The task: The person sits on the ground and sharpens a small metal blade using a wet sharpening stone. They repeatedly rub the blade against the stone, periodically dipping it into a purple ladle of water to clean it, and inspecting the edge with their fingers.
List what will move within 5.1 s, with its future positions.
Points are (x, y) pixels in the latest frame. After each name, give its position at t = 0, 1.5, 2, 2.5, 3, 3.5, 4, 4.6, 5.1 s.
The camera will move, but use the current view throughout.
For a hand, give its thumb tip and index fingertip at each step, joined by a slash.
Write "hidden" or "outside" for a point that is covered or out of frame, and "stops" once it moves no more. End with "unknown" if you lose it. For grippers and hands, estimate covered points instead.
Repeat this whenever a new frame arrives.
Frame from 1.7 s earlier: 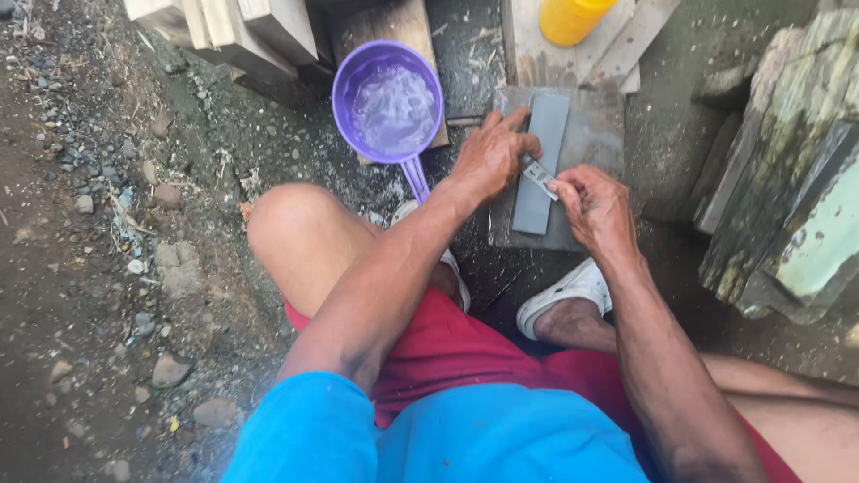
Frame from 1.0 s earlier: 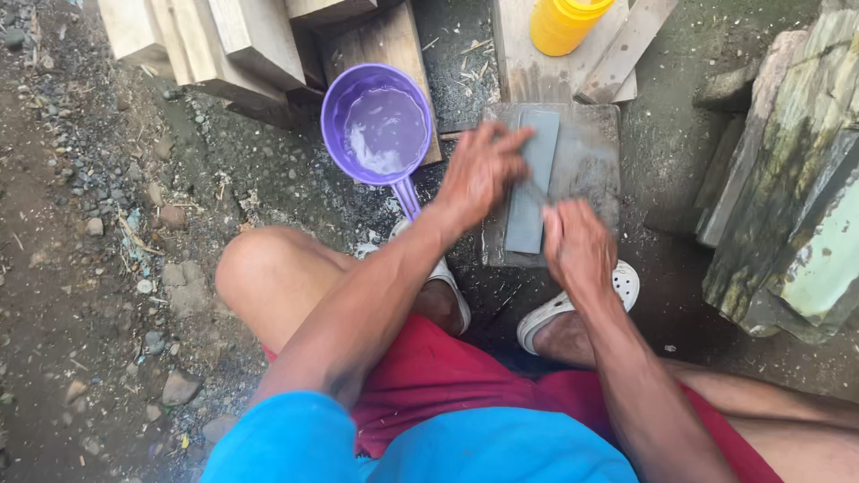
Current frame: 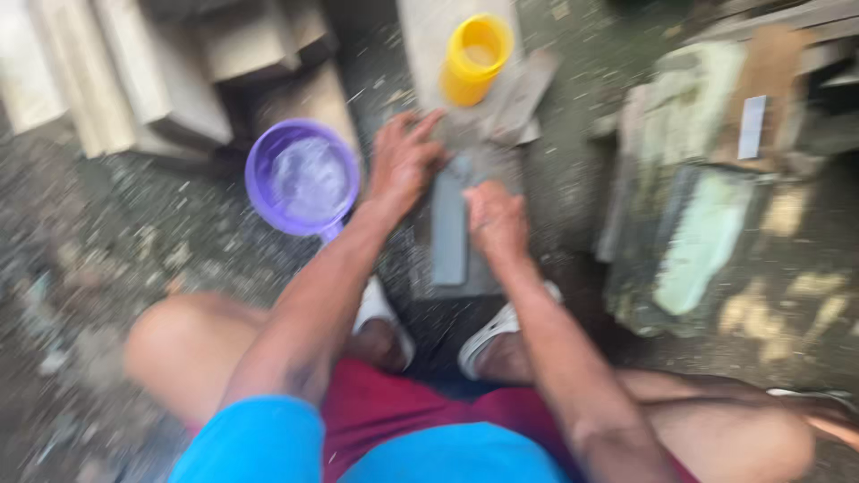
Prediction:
small slotted metal blade: (456, 178) (433, 231) (431, 238) (446, 202) (463, 163) (473, 137) (460, 158) (467, 246) (462, 232)
left hand: (439, 168)/(443, 159) (414, 214)/(420, 206) (404, 214)/(422, 209) (446, 185)/(448, 159) (443, 153)/(448, 150) (450, 136)/(453, 136) (431, 143)/(441, 143) (446, 231)/(458, 226) (434, 220)/(448, 214)
right hand: (471, 195)/(477, 203) (447, 246)/(456, 248) (443, 254)/(445, 254) (484, 228)/(482, 221) (482, 183)/(487, 185) (487, 162)/(492, 167) (474, 173)/(484, 184) (487, 258)/(486, 255) (471, 237)/(474, 234)

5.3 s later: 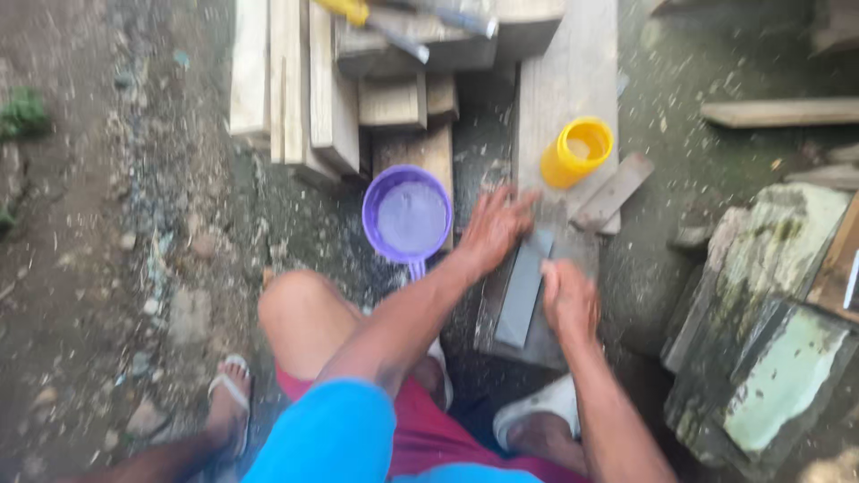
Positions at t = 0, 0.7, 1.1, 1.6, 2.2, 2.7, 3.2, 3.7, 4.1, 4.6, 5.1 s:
small slotted metal blade: (537, 248) (514, 284) (526, 328) (538, 296) (551, 270) (540, 283) (532, 310) (518, 345) (521, 336) (529, 328) (523, 298)
left hand: (519, 231)/(524, 233) (497, 272)/(504, 270) (508, 314)/(520, 312) (515, 288)/(523, 288) (533, 255)/(536, 256) (523, 265)/(527, 267) (512, 301)/(515, 301) (503, 311)/(509, 313) (509, 311)/(513, 312) (510, 302)/(514, 303) (500, 287)/(507, 281)
right hand: (548, 269)/(550, 272) (529, 306)/(531, 307) (537, 342)/(537, 336) (545, 314)/(552, 319) (560, 284)/(569, 294) (550, 299)/(558, 308) (549, 341)/(552, 344) (532, 354)/(533, 357) (536, 355)/(537, 352) (543, 347)/(545, 346) (540, 320)/(538, 317)

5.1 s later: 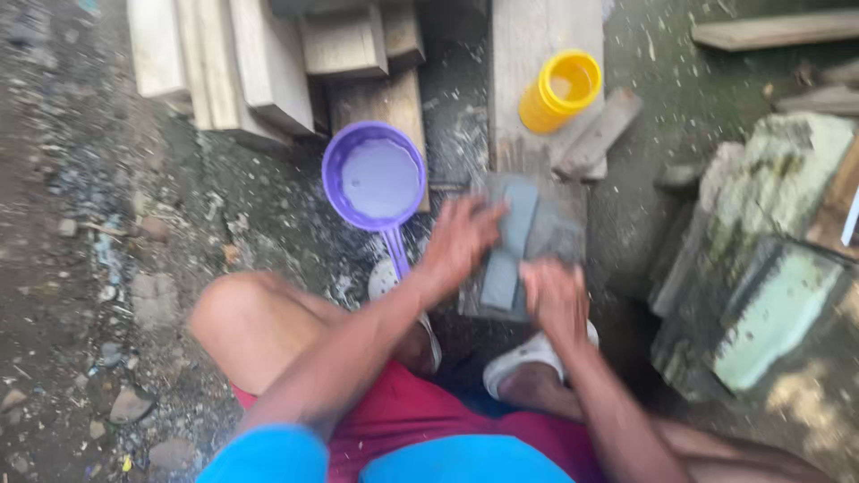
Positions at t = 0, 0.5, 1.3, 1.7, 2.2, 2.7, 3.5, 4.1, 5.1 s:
small slotted metal blade: (511, 256) (519, 218) (519, 257) (509, 269) (517, 218) (527, 204) (573, 275) (645, 342) (404, 157)
left hand: (487, 245)/(494, 238) (498, 203)/(505, 198) (500, 242)/(513, 233) (486, 256)/(495, 253) (495, 207)/(498, 209) (507, 198)/(506, 199) (545, 273)/(552, 247) (593, 314)/(594, 301) (408, 168)/(405, 165)
right hand: (529, 278)/(526, 275) (534, 242)/(535, 242) (536, 279)/(534, 278) (521, 288)/(521, 288) (532, 242)/(530, 243) (536, 232)/(539, 240) (604, 291)/(593, 330) (666, 375)/(687, 363) (565, 332)/(564, 317)

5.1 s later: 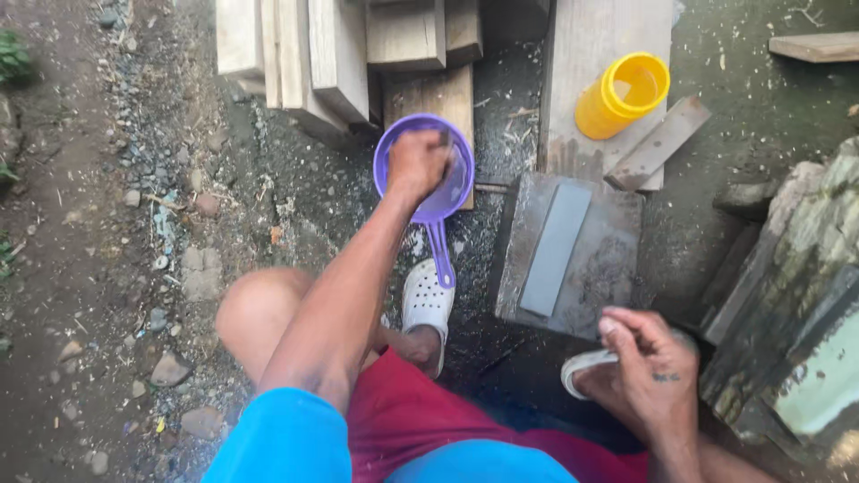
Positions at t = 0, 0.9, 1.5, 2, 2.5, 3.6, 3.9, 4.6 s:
small slotted metal blade: (444, 142) (533, 156) (637, 325) (654, 333) (587, 285) (651, 328) (688, 349) (561, 295)
left hand: (448, 154)/(445, 151) (525, 181)/(538, 161) (617, 326)/(629, 312) (615, 321)/(630, 317) (590, 296)/(587, 308) (625, 296)/(650, 309) (659, 309)/(687, 326) (539, 277)/(545, 299)
right hand: (606, 330)/(605, 314) (573, 280)/(572, 252) (651, 343)/(673, 337) (642, 340)/(658, 325) (600, 309)/(605, 293) (665, 380)/(710, 353) (694, 404)/(752, 390) (583, 318)/(591, 305)

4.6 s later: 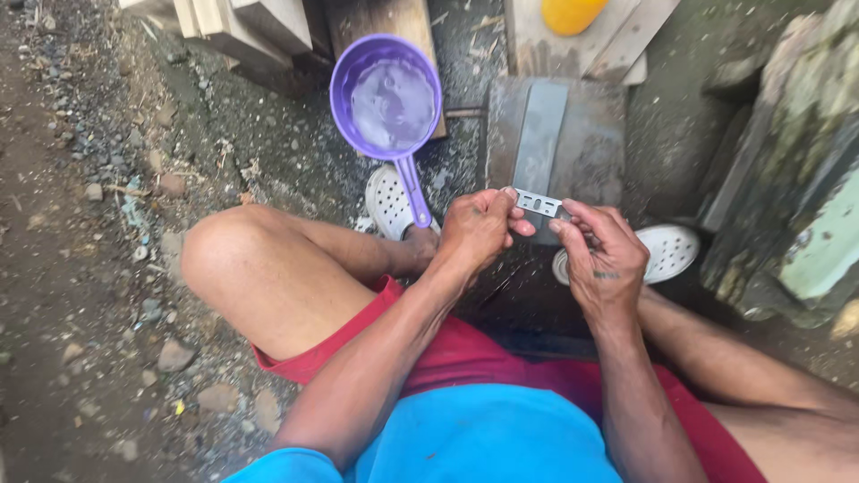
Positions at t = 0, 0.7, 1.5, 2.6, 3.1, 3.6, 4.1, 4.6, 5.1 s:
small slotted metal blade: (537, 203) (536, 169) (533, 105) (523, 177) (521, 196) (523, 195) (520, 163) (520, 146) (531, 110)
left hand: (513, 188)/(523, 212) (517, 169)/(505, 172) (506, 98)/(510, 122) (507, 185)/(494, 191) (493, 186)/(500, 206) (510, 180)/(504, 194) (501, 158)/(491, 163) (502, 162)/(492, 161) (511, 114)/(503, 134)
right hand: (563, 222)/(569, 206) (565, 169)/(561, 171) (562, 126)/(555, 132) (553, 178)/(547, 178) (550, 192)/(542, 191) (550, 194)/(544, 192) (546, 161)/(542, 163) (553, 146)/(547, 149) (560, 117)/(557, 113)

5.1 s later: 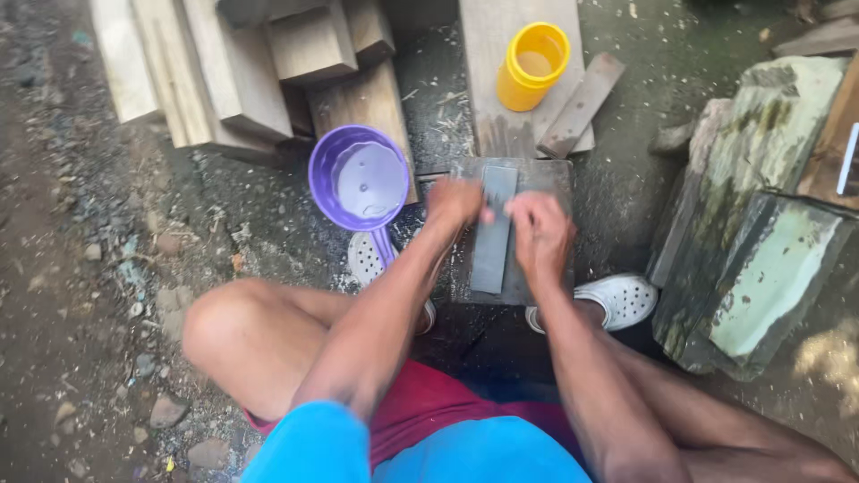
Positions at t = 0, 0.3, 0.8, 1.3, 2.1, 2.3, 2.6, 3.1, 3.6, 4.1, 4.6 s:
small slotted metal blade: (495, 201) (486, 280) (495, 267) (495, 236) (554, 296) (591, 316) (609, 340) (788, 391) (640, 353) (692, 333) (748, 311)
left hand: (481, 200)/(475, 217) (476, 262)/(473, 264) (477, 252)/(478, 263) (480, 234)/(479, 254) (563, 319)/(579, 269) (593, 339)/(607, 294) (613, 353)/(626, 303) (403, 165)/(392, 163) (355, 173)/(350, 176) (788, 321)/(811, 310) (765, 276)/(704, 204)
right hand: (518, 213)/(515, 209) (508, 272)/(505, 273) (516, 267)/(512, 266) (518, 244)/(514, 244) (588, 322)/(571, 317) (626, 368)/(609, 358) (641, 387)/(625, 374) (790, 430)/(766, 442) (674, 376)/(663, 370) (746, 307)/(751, 299) (762, 331)/(790, 312)

